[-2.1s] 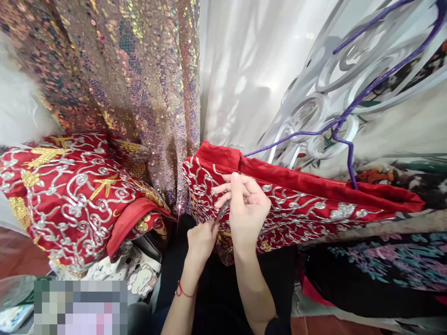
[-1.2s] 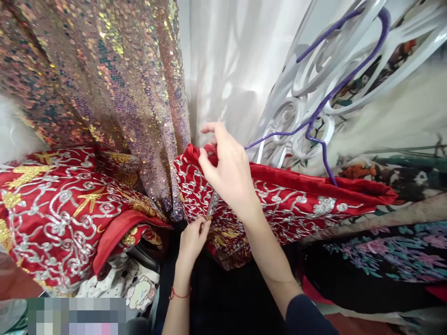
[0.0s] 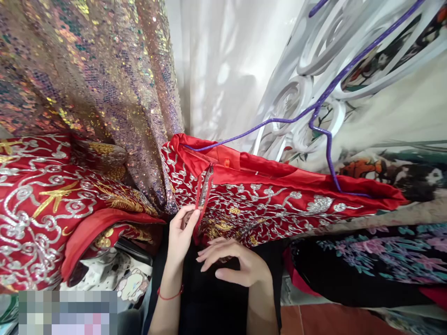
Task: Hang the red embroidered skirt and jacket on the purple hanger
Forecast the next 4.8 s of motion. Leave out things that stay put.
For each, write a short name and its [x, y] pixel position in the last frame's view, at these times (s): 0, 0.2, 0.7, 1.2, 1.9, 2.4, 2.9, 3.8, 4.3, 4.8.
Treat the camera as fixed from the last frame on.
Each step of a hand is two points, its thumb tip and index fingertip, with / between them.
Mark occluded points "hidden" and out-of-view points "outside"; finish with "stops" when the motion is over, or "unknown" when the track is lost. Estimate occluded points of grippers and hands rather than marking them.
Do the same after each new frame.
left hand: [199, 211]/[200, 210] [203, 212]/[204, 211] [202, 213]/[204, 210] [202, 216]/[205, 216] [196, 218]/[200, 206] [190, 216]/[186, 209] [186, 215]/[186, 213] [191, 205]/[197, 218] [187, 179]/[178, 165] [199, 175]/[200, 170]
right hand: [213, 272]/[203, 273] [215, 232]/[211, 235] [206, 228]/[205, 224] [204, 227]/[203, 230] [204, 211]/[200, 214] [198, 218]/[196, 229] [199, 220]/[196, 223] [214, 205]/[206, 206] [217, 194]/[209, 194] [202, 179]/[198, 182]

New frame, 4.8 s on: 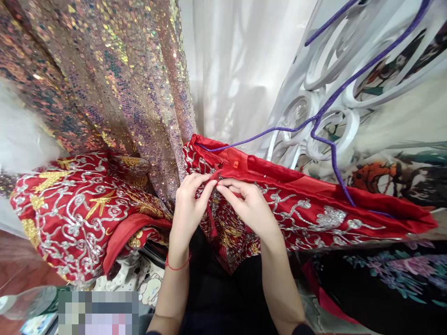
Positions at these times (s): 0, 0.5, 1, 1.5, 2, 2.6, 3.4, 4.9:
red embroidered skirt: [279, 209] [293, 211] [293, 214] [297, 214] [293, 213] [292, 212] [260, 211] [286, 212]
left hand: [216, 183]/[216, 179] [200, 170]/[199, 173] [205, 178]/[214, 181] [222, 188]/[219, 187] [226, 193]/[222, 190] [198, 162]/[198, 165] [195, 160]/[192, 161] [221, 153]/[220, 171]
right hand: [219, 187]/[215, 190] [255, 166]/[248, 174] [235, 179]/[232, 182] [230, 187]/[219, 181] [228, 187]/[218, 183] [251, 172]/[246, 169] [265, 173]/[269, 168] [239, 182]/[234, 183]

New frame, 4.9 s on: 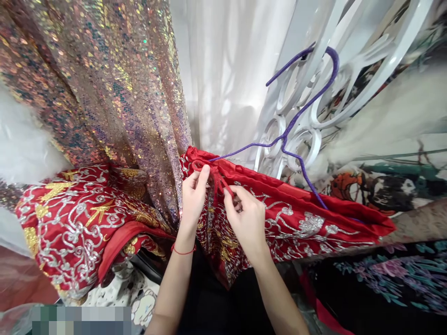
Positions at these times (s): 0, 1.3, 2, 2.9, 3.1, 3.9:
red embroidered skirt: [269, 219] [253, 221] [245, 219] [243, 216] [243, 213] [247, 219]
left hand: [211, 166]/[211, 181] [194, 160]/[195, 154] [184, 168]/[185, 165] [182, 169]/[182, 165] [183, 168]/[183, 163] [185, 176]/[184, 171]
right hand: [229, 192]/[224, 192] [307, 202]/[316, 205] [302, 186]/[307, 190] [302, 181]/[303, 185] [303, 178]/[306, 181] [299, 180]/[307, 189]

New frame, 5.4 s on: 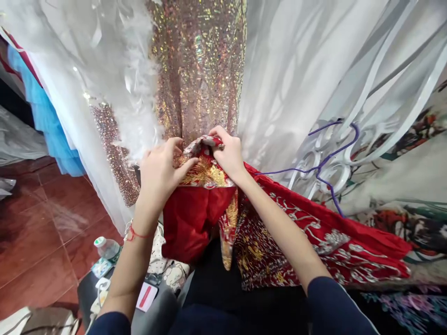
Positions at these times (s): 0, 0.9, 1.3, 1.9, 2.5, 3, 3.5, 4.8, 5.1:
red and gold embroidered jacket: [201, 200] [204, 205] [219, 192] [216, 194] [218, 193] [221, 196] hidden [259, 176] [250, 186]
left hand: [195, 158]/[187, 147] [230, 142]/[223, 137] [229, 150]/[222, 140] [245, 150]/[252, 142] [245, 161]/[248, 151] [258, 159]/[256, 161] unknown
right hand: [213, 149]/[203, 141] [226, 164]/[229, 162] [243, 129]/[237, 124] [253, 160]/[258, 147] [258, 161]/[259, 156] [307, 177]/[302, 176] [331, 192]/[319, 197] [343, 193]/[331, 198] [344, 196]/[329, 197]

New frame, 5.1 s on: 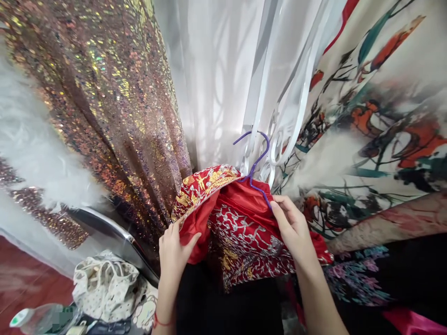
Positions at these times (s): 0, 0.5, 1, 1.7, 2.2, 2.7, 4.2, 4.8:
red embroidered skirt: [244, 237] [244, 237] [244, 237] [244, 237] [244, 237] [244, 237] [244, 237] [231, 232]
red and gold embroidered jacket: [203, 200] [204, 205] [210, 200] [188, 193] [188, 203] [191, 207] [242, 197] [277, 216]
left hand: [197, 230]/[184, 218] [203, 232]/[188, 227] [209, 229]/[205, 226] [168, 176]/[169, 172] [168, 211]/[155, 209] [186, 223]/[182, 226] [245, 234]/[241, 237] [300, 247]/[290, 234]
right hand: [271, 202]/[264, 203] [271, 206]/[265, 205] [273, 205]/[264, 203] [302, 200]/[293, 200] [287, 207]/[288, 209] [280, 213]/[275, 214] [339, 252]/[330, 249] [409, 278]/[385, 267]

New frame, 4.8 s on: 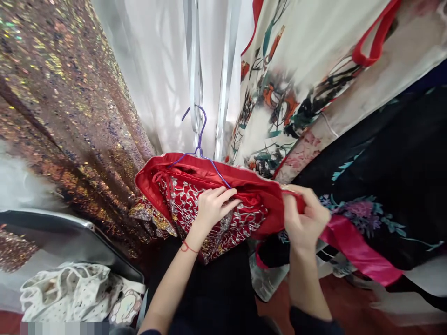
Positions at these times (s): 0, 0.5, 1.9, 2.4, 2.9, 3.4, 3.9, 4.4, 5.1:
red embroidered skirt: [196, 207] [176, 207] stops
red and gold embroidered jacket: [220, 177] [241, 199] [216, 224] [220, 214] [218, 205] [229, 207] [222, 205] [220, 209] [210, 209]
left hand: [241, 199]/[236, 193] [238, 239]/[232, 215] [192, 219]/[193, 211] [200, 228]/[201, 227] [197, 216]/[198, 219] [140, 193]/[132, 192] [133, 176]/[137, 176] [125, 206]/[131, 195] [167, 215]/[166, 213]
right hand: [287, 192]/[279, 191] [254, 240]/[250, 233] [242, 215]/[249, 213] [249, 202]/[251, 195] [240, 195]/[245, 180] [200, 199]/[192, 182] [177, 181]/[170, 166] [184, 185]/[171, 170] [182, 184]/[171, 173]

